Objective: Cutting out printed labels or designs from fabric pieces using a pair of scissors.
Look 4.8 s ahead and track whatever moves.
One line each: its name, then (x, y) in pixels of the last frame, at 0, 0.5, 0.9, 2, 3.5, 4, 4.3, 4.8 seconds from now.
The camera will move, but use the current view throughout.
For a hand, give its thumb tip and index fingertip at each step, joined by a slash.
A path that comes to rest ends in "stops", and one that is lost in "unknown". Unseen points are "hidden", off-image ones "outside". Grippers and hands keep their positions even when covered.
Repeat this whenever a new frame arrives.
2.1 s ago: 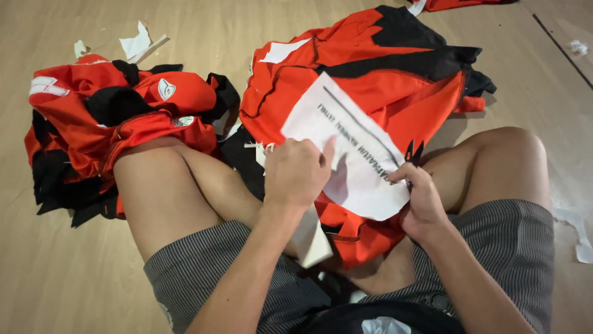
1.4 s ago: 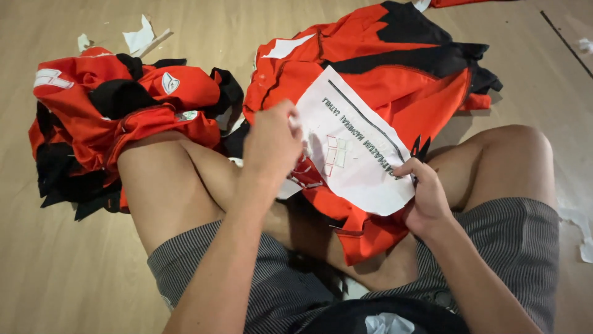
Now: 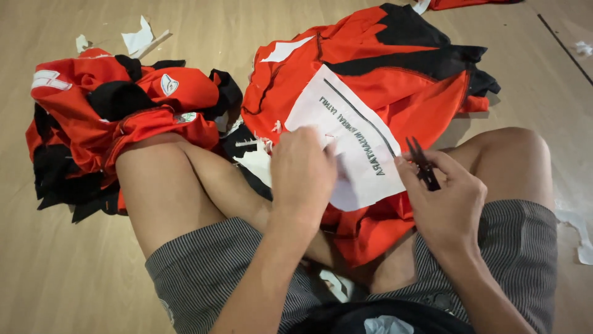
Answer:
black thread snips: (423, 164) (394, 196) (380, 196) (368, 183) (394, 205) (388, 205) (387, 190) (378, 169)
left hand: (329, 148)/(317, 151) (355, 131)/(354, 145) (354, 115)/(347, 127) (328, 78)/(323, 86) (366, 148)/(370, 147) (364, 147)/(368, 147) (364, 149)/(367, 147) (354, 122)/(355, 123)
right hand: (403, 165)/(411, 158) (390, 202)/(380, 179) (381, 194)/(371, 181) (370, 178)/(360, 161) (400, 189)/(385, 208) (393, 192)/(380, 197) (392, 177)/(369, 178) (372, 145)/(373, 159)

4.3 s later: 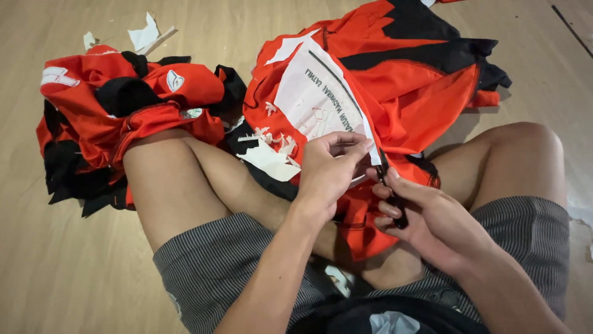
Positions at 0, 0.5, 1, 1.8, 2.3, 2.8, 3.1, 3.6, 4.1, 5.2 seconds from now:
black thread snips: (389, 187) (380, 166) (352, 115) (351, 152) (367, 157) (367, 158) (366, 160) (364, 162) (364, 165) (355, 164)
left hand: (366, 146)/(369, 144) (356, 119)/(356, 120) (332, 72)/(330, 72) (332, 130)/(331, 126) (337, 127)/(337, 121) (341, 130)/(338, 122) (341, 132)/(336, 123) (343, 139)/(334, 130) (344, 145)/(336, 136) (339, 157)/(321, 129)
right hand: (394, 174)/(371, 176) (373, 142)/(374, 156) (347, 94)/(347, 113) (344, 132)/(349, 167) (366, 136)/(351, 156) (364, 139)/(355, 158) (363, 144)/(357, 164) (362, 144)/(358, 166) (361, 146)/(357, 168) (353, 146)/(342, 166)

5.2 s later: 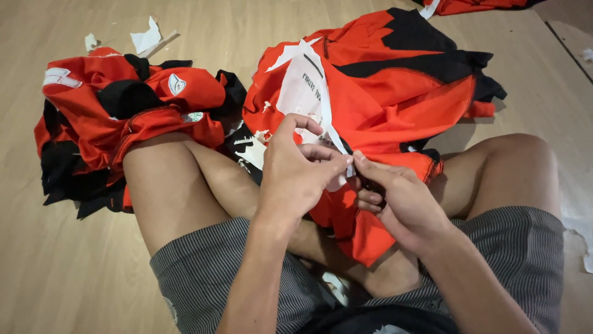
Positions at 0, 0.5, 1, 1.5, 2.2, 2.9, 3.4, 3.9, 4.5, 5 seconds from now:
black thread snips: (358, 169) (360, 168) (373, 166) (403, 146) (370, 148) (369, 147) (370, 153) (369, 156) (360, 154) (359, 160)
left hand: (342, 162)/(324, 134) (351, 170)/(329, 141) (346, 132)/(341, 137) (345, 132)/(353, 143) (344, 136)/(349, 147) (349, 135)/(354, 147) (359, 148)/(363, 160) (358, 153)/(361, 160) (361, 162)/(356, 171) (349, 136)/(343, 160)
right hand: (356, 151)/(344, 171) (355, 149)/(344, 165) (368, 145)/(366, 172) (396, 159)/(401, 140) (371, 163)/(376, 136) (373, 162)/(374, 136) (381, 177)/(378, 144) (374, 185)/(375, 155) (370, 189)/(368, 162) (375, 202)/(366, 157)

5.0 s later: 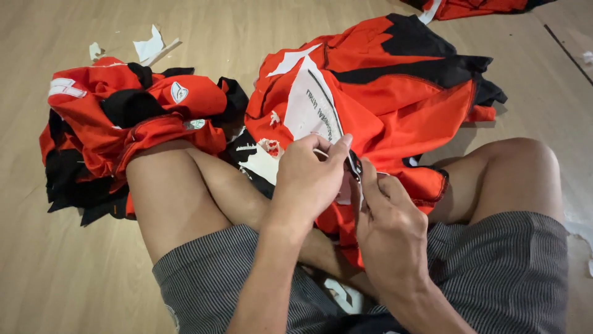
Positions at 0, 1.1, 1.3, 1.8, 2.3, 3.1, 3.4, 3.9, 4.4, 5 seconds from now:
black thread snips: (355, 165) (351, 167) (352, 168) (352, 168) (351, 166) (348, 162) (345, 151) (342, 142) (333, 128) (328, 114)
left hand: (345, 142)/(339, 165) (340, 156)/(345, 162) (337, 157)/(345, 162) (344, 167)/(339, 174) (348, 169)/(348, 177) (349, 168)/(348, 179) (344, 162)/(344, 177) (343, 157)/(338, 174) (338, 151)/(331, 171) (344, 173)/(328, 181)
right hand: (372, 208)/(362, 163) (359, 191)/(360, 163) (355, 191)/(360, 164) (361, 196)/(359, 165) (359, 197)/(359, 165) (355, 191)/(355, 159) (353, 187)/(349, 152) (355, 170)/(351, 139) (341, 154)/(338, 125) (335, 130)/(340, 131)

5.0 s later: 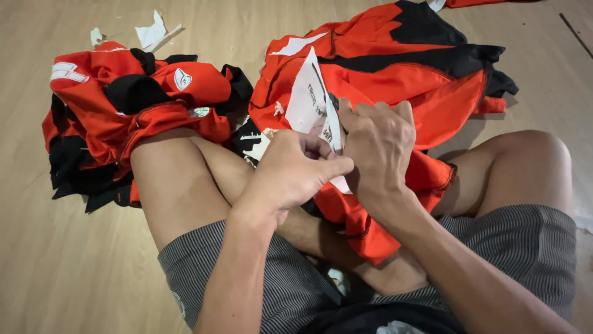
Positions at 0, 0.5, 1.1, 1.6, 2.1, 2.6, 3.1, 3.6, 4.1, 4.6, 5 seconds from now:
black thread snips: (335, 103) (336, 102) (381, 83) (378, 130) (368, 178) (379, 113) (361, 134) (348, 124) (343, 123) (340, 122) (332, 111)
left hand: (350, 164)/(333, 171) (326, 80)/(317, 103) (311, 96)/(322, 101) (344, 94)/(352, 98) (336, 133)/(335, 135) (343, 105)/(334, 98) (337, 113)/(338, 113) (324, 118)/(328, 115) (323, 116)/(324, 116) (325, 119)/(330, 121) (319, 118)/(324, 118)
right hand: (341, 120)/(347, 121) (347, 104)/(346, 105) (375, 93)/(385, 101) (377, 146)/(379, 116) (352, 187)/(360, 159) (382, 126)/(390, 109) (359, 149)/(365, 125) (345, 142)/(356, 115) (343, 142)/(349, 116) (344, 140)/(349, 118) (341, 130)/(344, 105)

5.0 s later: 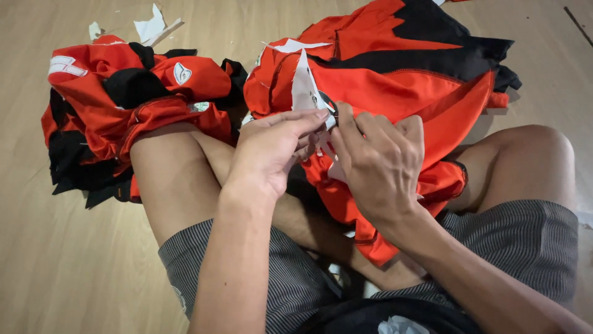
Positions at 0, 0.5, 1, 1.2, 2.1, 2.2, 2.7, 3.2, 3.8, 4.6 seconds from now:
black thread snips: (331, 108) (328, 104) (321, 108) (327, 110) (380, 101) (375, 90) (349, 134) (340, 129) (336, 133) (331, 130)
left hand: (317, 114)/(322, 114) (319, 122)/(322, 123) (313, 83)/(303, 100) (307, 86)/(305, 91) (325, 109)/(327, 112) (320, 109)/(320, 113) (312, 115)/(315, 117) (309, 117)/(310, 122) (308, 120)/(311, 130) (307, 103)/(298, 120)
right hand: (339, 126)/(342, 101) (338, 126)/(337, 93) (333, 131)/(331, 102) (330, 135)/(340, 113) (364, 106)/(365, 132) (387, 89)/(358, 111) (357, 122)/(333, 157) (343, 115)/(343, 145) (334, 119)/(328, 145) (330, 118)/(327, 149)

